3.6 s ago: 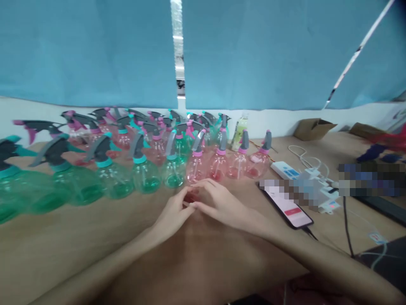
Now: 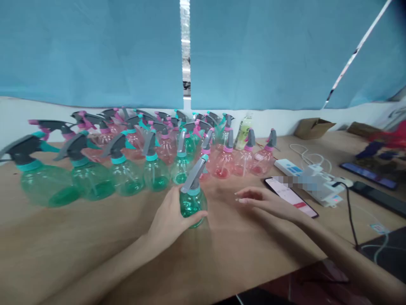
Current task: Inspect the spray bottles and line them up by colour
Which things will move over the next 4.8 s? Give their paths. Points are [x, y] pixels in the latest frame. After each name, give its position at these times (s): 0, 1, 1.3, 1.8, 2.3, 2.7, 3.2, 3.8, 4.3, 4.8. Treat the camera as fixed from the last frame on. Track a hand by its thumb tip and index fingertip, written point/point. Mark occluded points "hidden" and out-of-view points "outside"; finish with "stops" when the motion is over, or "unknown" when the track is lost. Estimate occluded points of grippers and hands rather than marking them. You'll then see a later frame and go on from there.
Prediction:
green spray bottle with grey and teal trigger: [193, 198] [212, 207] [202, 210] [196, 212] [195, 211] [194, 211] [194, 209] [195, 209] [197, 208] [197, 207]
left hand: [204, 211]/[190, 186] [230, 184]/[227, 172] [211, 191]/[216, 175] [203, 194]/[207, 185] unknown
right hand: [242, 202]/[236, 198] [215, 236]/[207, 187] [215, 205]/[210, 193] [209, 212]/[203, 195] [210, 213]/[203, 196] stops

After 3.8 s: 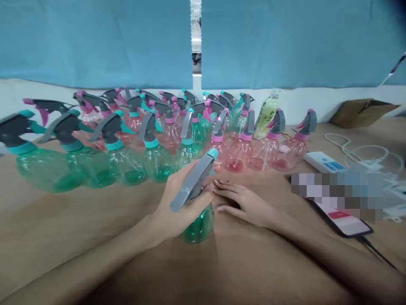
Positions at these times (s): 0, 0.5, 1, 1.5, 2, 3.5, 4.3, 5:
left hand: [211, 188]/[212, 182] [215, 185]/[218, 175] [213, 188]/[219, 177] [208, 195]/[217, 182] [210, 189]/[215, 186] [210, 198]/[219, 172] [208, 199]/[219, 171] [206, 195]/[216, 177]

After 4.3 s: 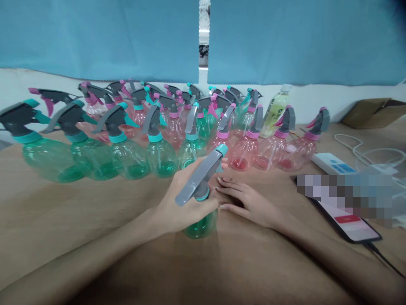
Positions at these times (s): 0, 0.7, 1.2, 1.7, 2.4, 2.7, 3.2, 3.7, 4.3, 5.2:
left hand: [211, 196]/[223, 168] [209, 192]/[220, 174] [209, 192]/[218, 176] [209, 194]/[223, 164] unknown

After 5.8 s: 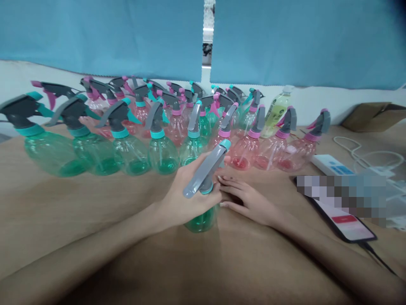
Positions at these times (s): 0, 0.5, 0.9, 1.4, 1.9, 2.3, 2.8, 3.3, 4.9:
green spray bottle with grey and teal trigger: [202, 202] [202, 202] [201, 203] [201, 203] [200, 203] [199, 205] [177, 208] outside [11, 155]
green spray bottle with grey and teal trigger: [48, 147] [48, 147] [48, 147] [48, 147] [48, 147] [48, 147] [48, 147] [48, 147] outside
left hand: [215, 187]/[223, 168] [214, 188]/[226, 160] [212, 190]/[227, 168] [214, 189]/[221, 175] [225, 187]/[225, 162] [234, 196]/[223, 154] [181, 226]/[179, 177] outside outside
right hand: [223, 207]/[215, 187] [223, 207]/[215, 186] [223, 208]/[214, 185] [223, 207]/[215, 185] [222, 207]/[215, 185] [222, 220]/[214, 192] [173, 238]/[182, 190] [6, 229]/[46, 191] outside/[15, 174]

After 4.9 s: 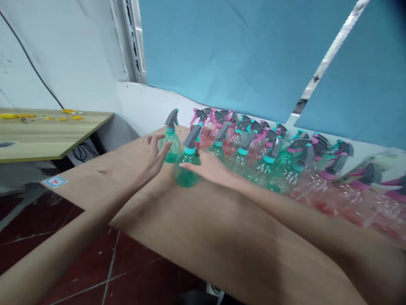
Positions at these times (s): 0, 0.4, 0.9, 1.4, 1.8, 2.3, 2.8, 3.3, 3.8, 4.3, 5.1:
green spray bottle with grey and teal trigger: [188, 164] [223, 206] [305, 235] [325, 232] [345, 230] [345, 228] [338, 230] [342, 228] stops
left hand: [172, 147]/[170, 141] [243, 208]/[230, 169] [335, 216]/[336, 195] unknown
right hand: [182, 164]/[190, 152] [226, 214]/[221, 192] [321, 254]/[300, 215] [322, 240]/[308, 211] [320, 236]/[305, 210] stops

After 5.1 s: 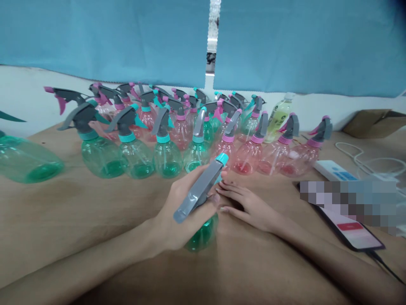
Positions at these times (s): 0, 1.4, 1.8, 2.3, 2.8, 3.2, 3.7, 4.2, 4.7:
green spray bottle with grey and teal trigger: [199, 220] [200, 218] [189, 203] [185, 199] [186, 198] stops
left hand: [215, 198]/[217, 191] [212, 199]/[217, 190] [200, 184]/[207, 165] [196, 177]/[203, 160] unknown

